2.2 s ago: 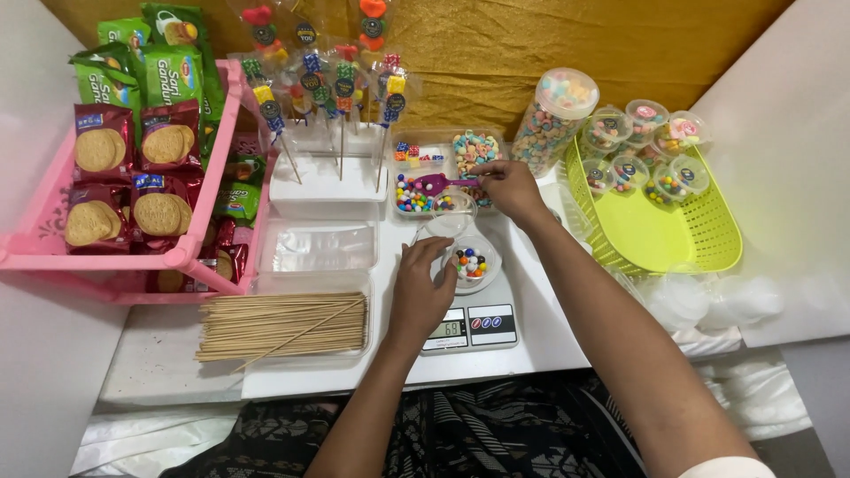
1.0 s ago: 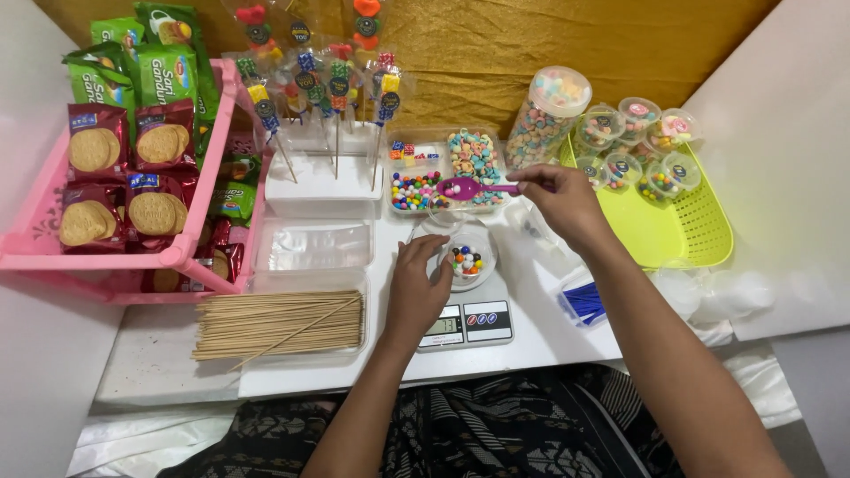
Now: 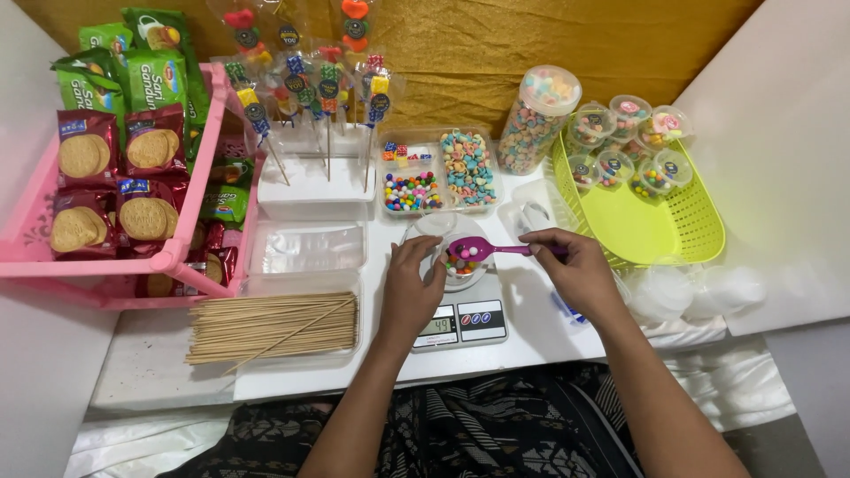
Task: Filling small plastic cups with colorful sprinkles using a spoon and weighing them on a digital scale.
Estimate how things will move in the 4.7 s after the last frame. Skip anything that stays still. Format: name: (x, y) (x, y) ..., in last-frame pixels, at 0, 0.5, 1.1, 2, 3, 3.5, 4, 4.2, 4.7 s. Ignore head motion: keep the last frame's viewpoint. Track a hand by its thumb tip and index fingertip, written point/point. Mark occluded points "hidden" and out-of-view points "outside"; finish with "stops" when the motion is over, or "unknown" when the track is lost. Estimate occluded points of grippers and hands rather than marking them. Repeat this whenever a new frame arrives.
purple plastic spoon: (494, 248) (499, 247) (502, 246) (503, 248) (503, 247) (500, 242) (500, 234) (510, 219) (484, 164)
right hand: (536, 251)/(523, 238) (543, 247)/(529, 234) (547, 251)/(532, 237) (546, 250)/(532, 237) (546, 250)/(532, 236) (544, 250)/(528, 238) (546, 247)/(531, 236) (561, 241)/(543, 227) (502, 190)/(497, 170)

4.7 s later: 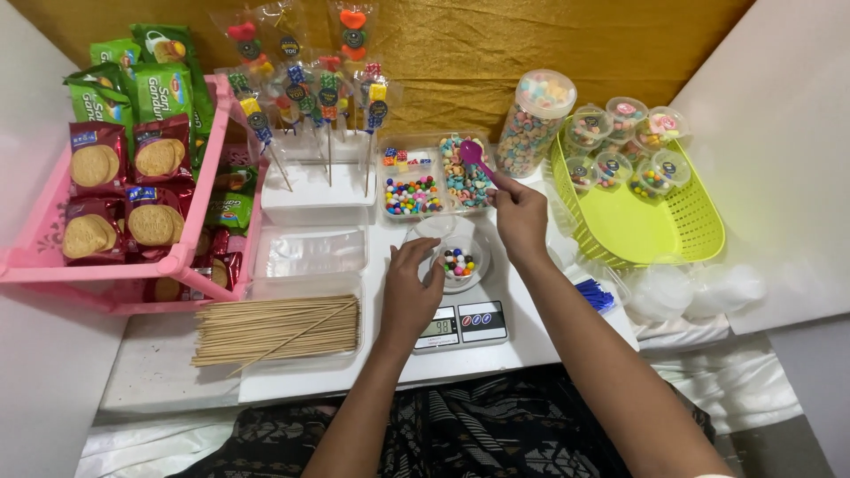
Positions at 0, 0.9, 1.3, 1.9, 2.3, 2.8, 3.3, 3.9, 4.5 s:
small clear lidded candy cup: (458, 263) (456, 261) (454, 261) (451, 258) (460, 256) (466, 260) (453, 280) (460, 288) (462, 288)
left hand: (440, 257)/(439, 241) (468, 280)/(437, 237) (463, 281)/(424, 230) (452, 282)/(436, 236) (459, 280)/(447, 231) (461, 260)/(451, 241) (431, 247)/(447, 277) (444, 252)/(455, 282) (448, 253)/(453, 286)
right hand: (502, 193)/(497, 173) (459, 206)/(457, 182) (471, 214)/(465, 193) (484, 277)/(464, 255) (469, 257)/(479, 231) (472, 244)/(464, 236) (470, 250)/(443, 266) (465, 251)/(461, 275) (484, 248)/(460, 275)

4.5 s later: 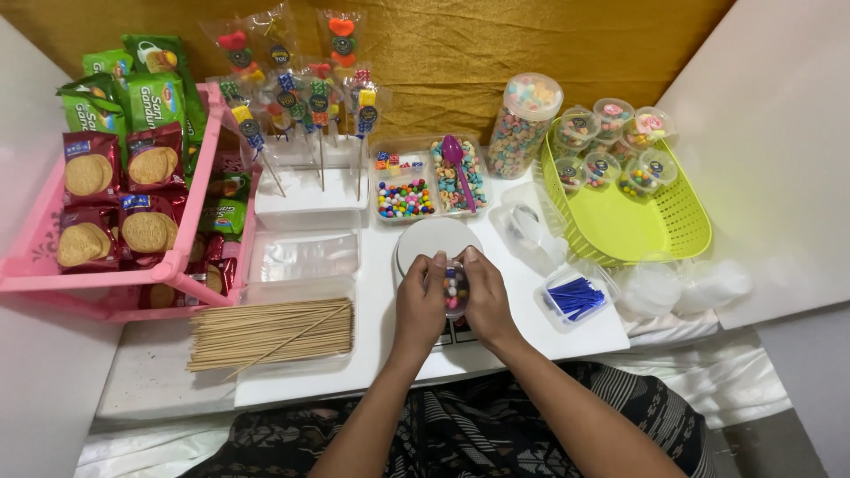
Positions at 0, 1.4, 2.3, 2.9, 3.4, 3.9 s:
small clear lidded candy cup: (454, 288) (451, 288) (451, 288) (450, 288) (454, 276) (444, 263)
left hand: (440, 254)/(445, 286) (438, 250)/(445, 285) (438, 250)/(448, 287) (434, 251)/(439, 287) (439, 249)/(451, 255) (457, 283)/(433, 234)
right hand: (475, 248)/(452, 276) (465, 246)/(451, 274) (461, 245)/(449, 275) (461, 249)/(450, 278) (472, 238)/(456, 266) (476, 232)/(460, 241)

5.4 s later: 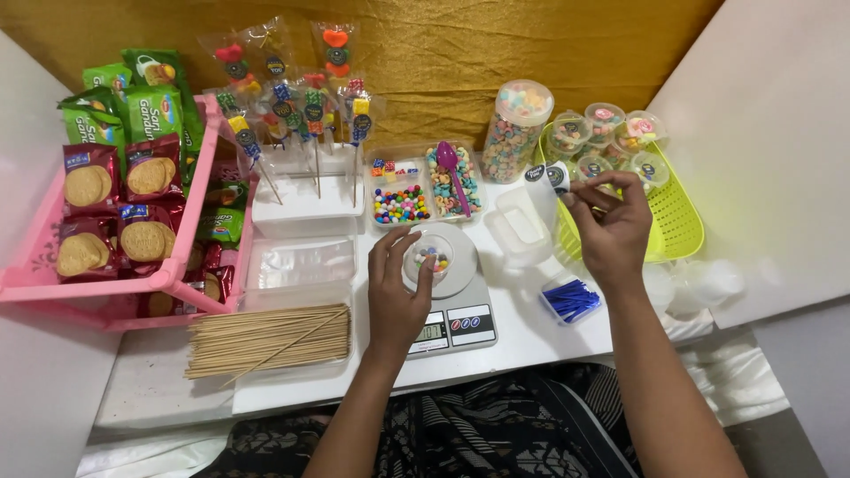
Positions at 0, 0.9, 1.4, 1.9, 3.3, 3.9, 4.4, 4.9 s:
roll of thank-you stickers: (547, 179) (491, 265) (485, 261) (486, 262) (481, 263) (485, 263) (485, 269) (486, 269)
left hand: (429, 257)/(418, 232) (483, 285)/(478, 278) (485, 286)/(477, 275) (481, 285)/(480, 278) (474, 284)/(480, 281) stops
right hand: (568, 194)/(593, 182) (500, 286)/(516, 257) (498, 281)/(504, 255) (498, 280)/(497, 261) (497, 275)/(497, 272) (498, 280)/(497, 276) (495, 286)/(497, 283) (496, 289)/(499, 279)

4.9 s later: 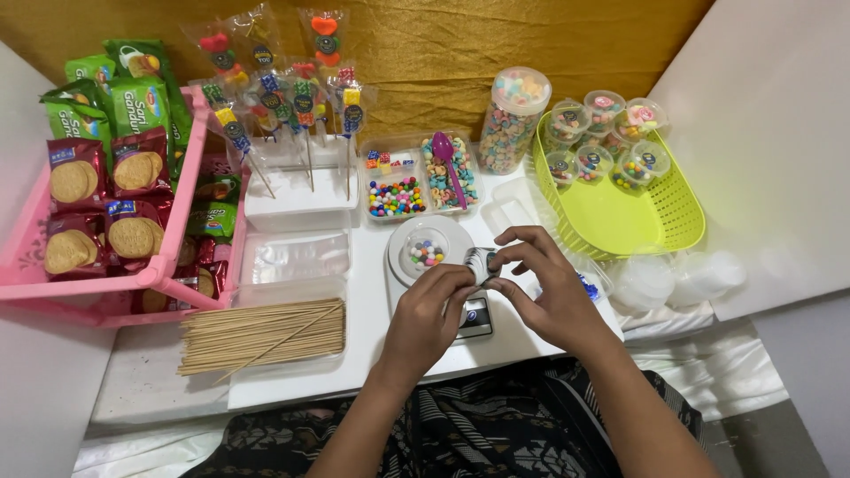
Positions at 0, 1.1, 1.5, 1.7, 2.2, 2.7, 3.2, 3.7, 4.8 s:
roll of thank-you stickers: (479, 263) (472, 259) (470, 260) (471, 258) (474, 260) (472, 263) (465, 257) (478, 260) (518, 203)
round black thank-you sticker: hidden (479, 274) (477, 276) (475, 275) (478, 275) (478, 273) (494, 251) (497, 235) hidden
left hand: (471, 284)/(477, 279) (461, 282)/(466, 275) (460, 281)/(467, 275) (460, 280)/(465, 274) (465, 282)/(466, 275) (465, 283)/(465, 273) (458, 275)/(454, 265) (478, 285)/(477, 272) (441, 259)/(438, 246)
right hand: (491, 282)/(494, 272) (486, 275)/(486, 265) (483, 275)/(479, 257) (484, 273)/(479, 263) (489, 268)/(481, 268) (491, 264)/(483, 271) (496, 261)/(503, 250) (492, 273)/(532, 210) (520, 214)/(519, 140)

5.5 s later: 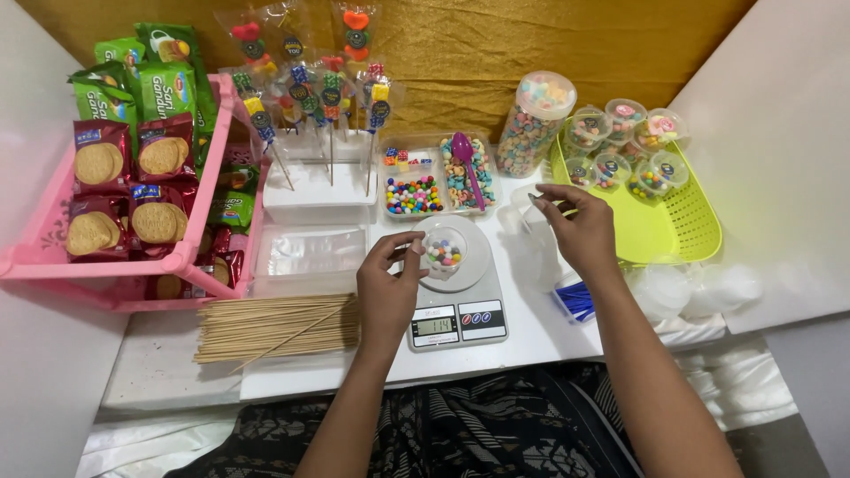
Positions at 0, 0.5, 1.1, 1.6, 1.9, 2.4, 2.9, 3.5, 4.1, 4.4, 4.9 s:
small clear lidded candy cup: (442, 252) (442, 252) (442, 252) (442, 252) (442, 252) (442, 252) (454, 243) (460, 248) (455, 252) (462, 248) (462, 250)
round black thank-you sticker: (535, 197) (498, 236) (462, 261) (461, 253) (463, 251) (487, 237) (475, 242) (475, 231) (466, 239) (472, 233) (476, 245)
left hand: (416, 243)/(423, 236) (424, 250)/(426, 233) (453, 258)/(456, 256) (454, 254)/(455, 255) (455, 254)/(455, 248) (459, 273)/(419, 224) (448, 265)/(423, 227) (453, 273)/(428, 230) (458, 277)/(438, 226) (476, 289)/(446, 227) (456, 262)/(450, 222)
right hand: (539, 205)/(538, 188) (506, 236)/(502, 226) (470, 259)/(458, 248) (464, 253)/(464, 246) (474, 247)/(469, 242) (487, 236)/(488, 234) (482, 242)/(481, 232) (481, 234)/(476, 225) (470, 242)/(467, 232) (481, 234)/(478, 225) (483, 244)/(481, 235)

